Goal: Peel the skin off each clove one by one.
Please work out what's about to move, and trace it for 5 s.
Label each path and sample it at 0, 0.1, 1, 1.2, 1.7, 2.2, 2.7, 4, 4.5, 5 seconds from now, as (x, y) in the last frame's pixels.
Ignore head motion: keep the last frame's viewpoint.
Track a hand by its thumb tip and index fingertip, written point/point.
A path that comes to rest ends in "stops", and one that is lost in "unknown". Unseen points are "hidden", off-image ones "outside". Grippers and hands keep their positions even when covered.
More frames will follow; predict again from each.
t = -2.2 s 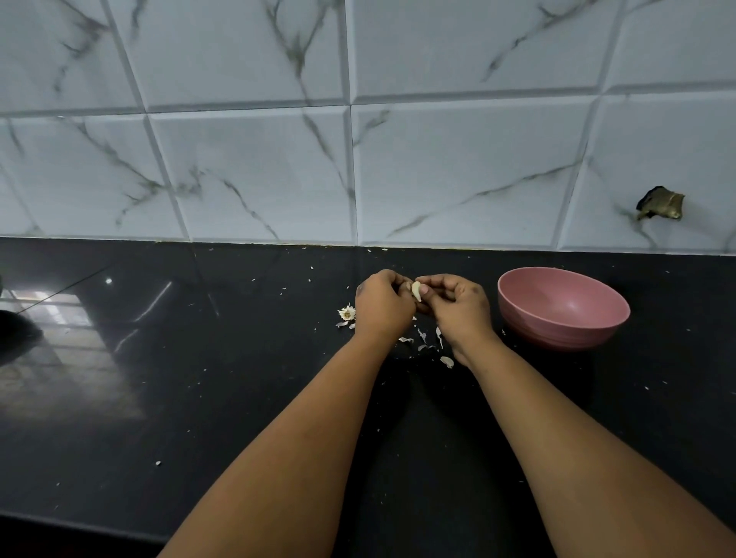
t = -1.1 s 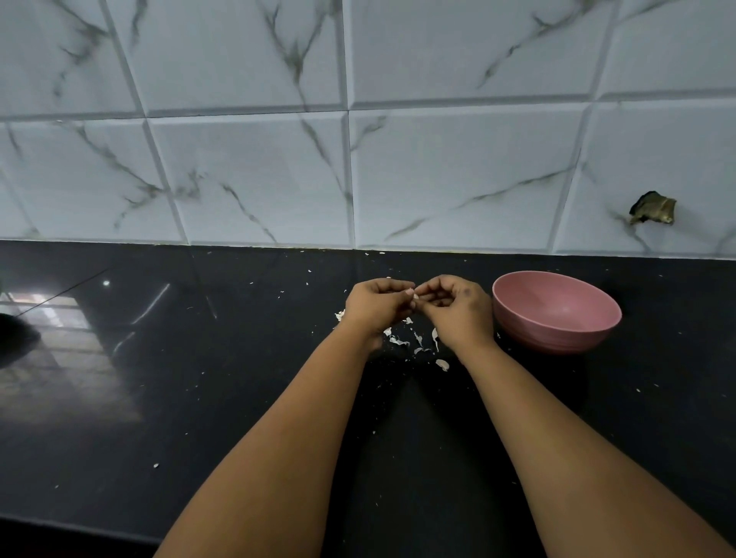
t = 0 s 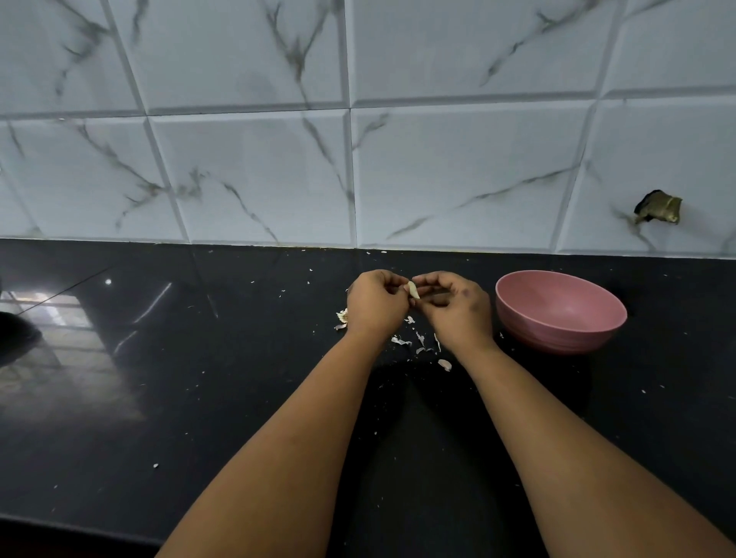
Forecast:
left hand: (402, 290)/(412, 287) (399, 291)/(412, 288) (415, 281)/(415, 280) (413, 286)/(413, 283) (406, 290)/(407, 288) (407, 290)/(407, 284) (410, 293)/(411, 295) (415, 278)/(417, 279) (412, 282)/(419, 282) (418, 284)/(420, 279)
right hand: (409, 299)/(412, 285) (407, 299)/(411, 285) (413, 288)/(419, 281) (413, 290)/(418, 286) (410, 297)/(416, 289) (411, 297)/(415, 289) (410, 303)/(414, 296) (424, 277)/(421, 285) (424, 282)/(413, 285) (430, 276)/(426, 283)

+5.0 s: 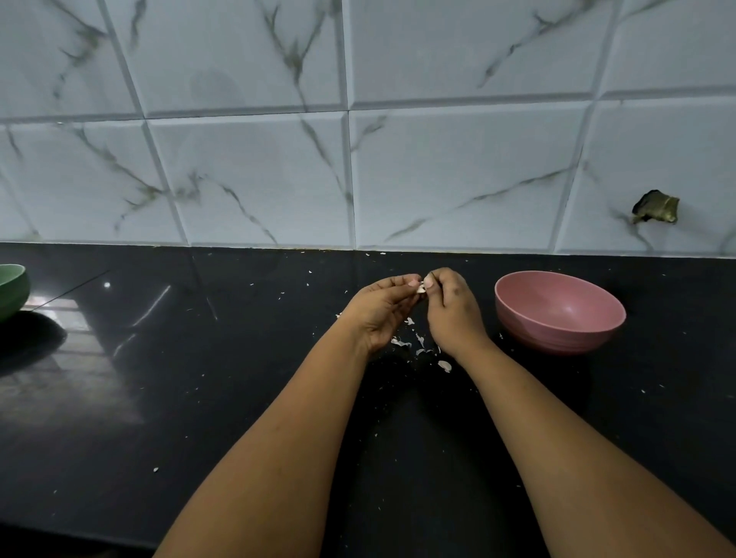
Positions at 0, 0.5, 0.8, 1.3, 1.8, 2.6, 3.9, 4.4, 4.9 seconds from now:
small white garlic clove: (422, 288) (423, 288) (424, 289) (408, 281) (411, 281) (419, 282) hidden (412, 272) (410, 270)
left hand: (417, 285)/(420, 280) (418, 291)/(425, 277) (420, 290)/(426, 277) (406, 291)/(411, 269) (413, 292)/(407, 267) (415, 286)/(419, 266) (423, 277)/(424, 277) (405, 270)/(411, 263) (414, 271)/(410, 275)
right hand: (429, 278)/(425, 284) (435, 273)/(423, 283) (438, 273)/(423, 282) (427, 280)/(436, 295) (413, 282)/(416, 280) (426, 275)/(420, 285) (434, 273)/(424, 282) (442, 265)/(438, 289) (412, 277)/(413, 274)

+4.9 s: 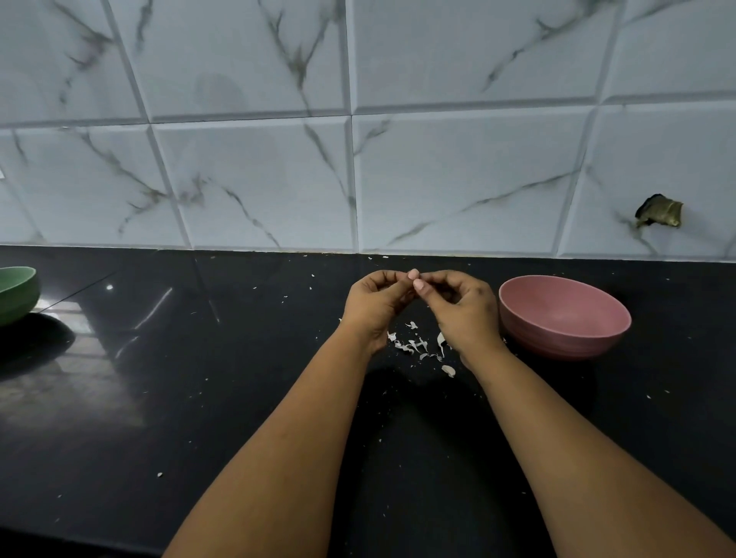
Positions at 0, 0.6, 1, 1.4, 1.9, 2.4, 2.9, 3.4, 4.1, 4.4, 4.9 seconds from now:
right hand: (416, 281)/(417, 278) (428, 277)/(425, 283) (433, 278)/(431, 283) (423, 279)/(425, 284) (427, 280)/(425, 284) (425, 277)/(426, 285) (417, 282)/(424, 286) (425, 283)/(431, 284) (436, 281)/(437, 278) (420, 281)/(426, 282) (422, 288)/(420, 290)

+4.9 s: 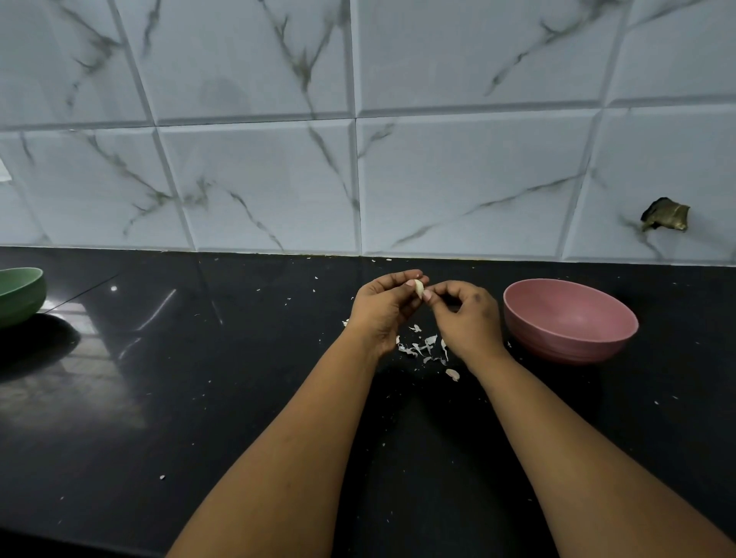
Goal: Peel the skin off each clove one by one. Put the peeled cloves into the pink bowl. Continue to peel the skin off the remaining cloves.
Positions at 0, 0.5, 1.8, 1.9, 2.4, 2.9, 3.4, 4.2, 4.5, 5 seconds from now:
garlic clove with long thin stem: (443, 343) (443, 343) (443, 343) (443, 343) (443, 343) (443, 343) (443, 343) (443, 343) (439, 335) (441, 311)
left hand: (415, 286)/(423, 276) (410, 285)/(418, 276) (430, 287)/(424, 287) (433, 289)/(424, 290) (428, 291)/(425, 298) (430, 289)/(434, 294) (439, 286)/(431, 313) (416, 290)/(394, 309) (417, 321)/(413, 321) (410, 319)/(420, 304)
right hand: (426, 291)/(424, 292) (447, 285)/(435, 301) (446, 286)/(434, 284) (444, 283)/(430, 286) (428, 288)/(424, 279) (433, 282)/(433, 281) (592, 249)/(570, 236) (453, 322)/(445, 316) (442, 338)/(433, 330) (443, 302)/(440, 310)

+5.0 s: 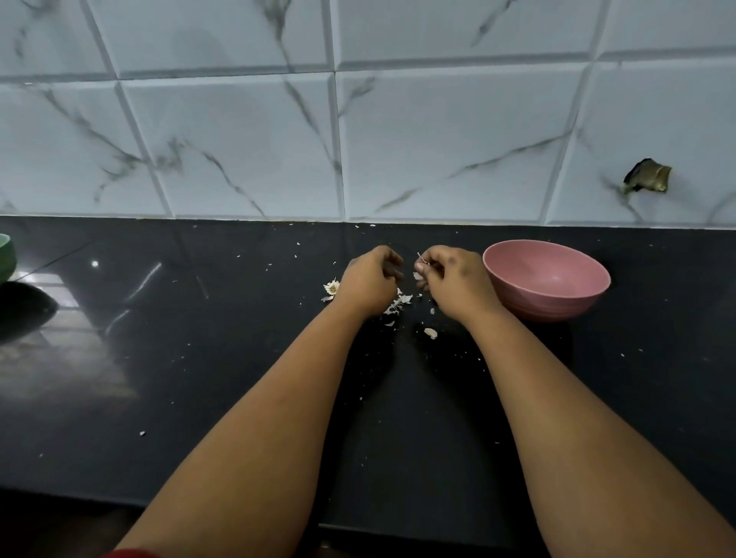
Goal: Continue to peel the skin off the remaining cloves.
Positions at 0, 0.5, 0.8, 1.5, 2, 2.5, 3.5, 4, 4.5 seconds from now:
garlic clove with long thin stem: (421, 272) (417, 266) (413, 277) (415, 268) (417, 269) (413, 263) (407, 256) (407, 264) (404, 264)
left hand: (390, 280)/(400, 265) (408, 271)/(410, 274) (400, 281)/(412, 272) (383, 258)/(384, 253) (404, 261)/(394, 268) (407, 268)/(404, 260) (400, 256)/(403, 253) (404, 258)/(401, 259) (388, 259)/(394, 262)
right hand: (422, 263)/(420, 271) (413, 261)/(416, 264) (414, 280)/(419, 269) (423, 275)/(411, 276) (422, 271)/(416, 269) (415, 264)/(403, 259) (409, 259)/(410, 254) (407, 268)/(411, 255) (401, 271)/(402, 259)

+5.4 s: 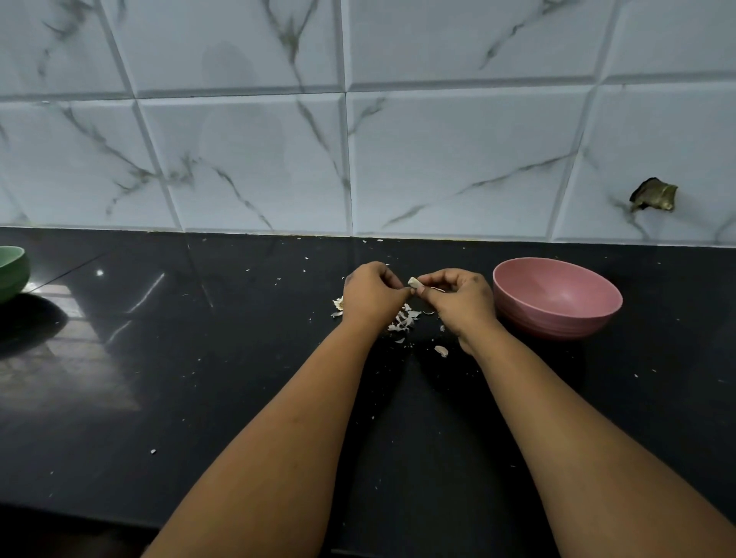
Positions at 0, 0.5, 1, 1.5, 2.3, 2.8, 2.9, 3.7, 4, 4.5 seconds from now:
garlic clove with long thin stem: (415, 284) (420, 277) (419, 278) (416, 280) (424, 281) (419, 280) (419, 279) (395, 261) (403, 266) (420, 273)
left hand: (413, 290)/(399, 290) (418, 276)/(420, 276) (418, 277)/(418, 275) (410, 276)/(411, 278) (390, 302)/(406, 285) (411, 291)/(417, 284) (415, 281)/(416, 281) (396, 260)/(402, 254) (402, 268)/(408, 261) (421, 273)/(418, 268)
right hand: (412, 286)/(418, 283) (413, 284)/(420, 274) (412, 285)/(418, 278) (419, 278)/(414, 276) (428, 281)/(424, 276) (419, 280)/(417, 277) (419, 278)/(418, 275) (434, 279)/(420, 277) (420, 284)/(418, 278) (423, 277)/(424, 271)

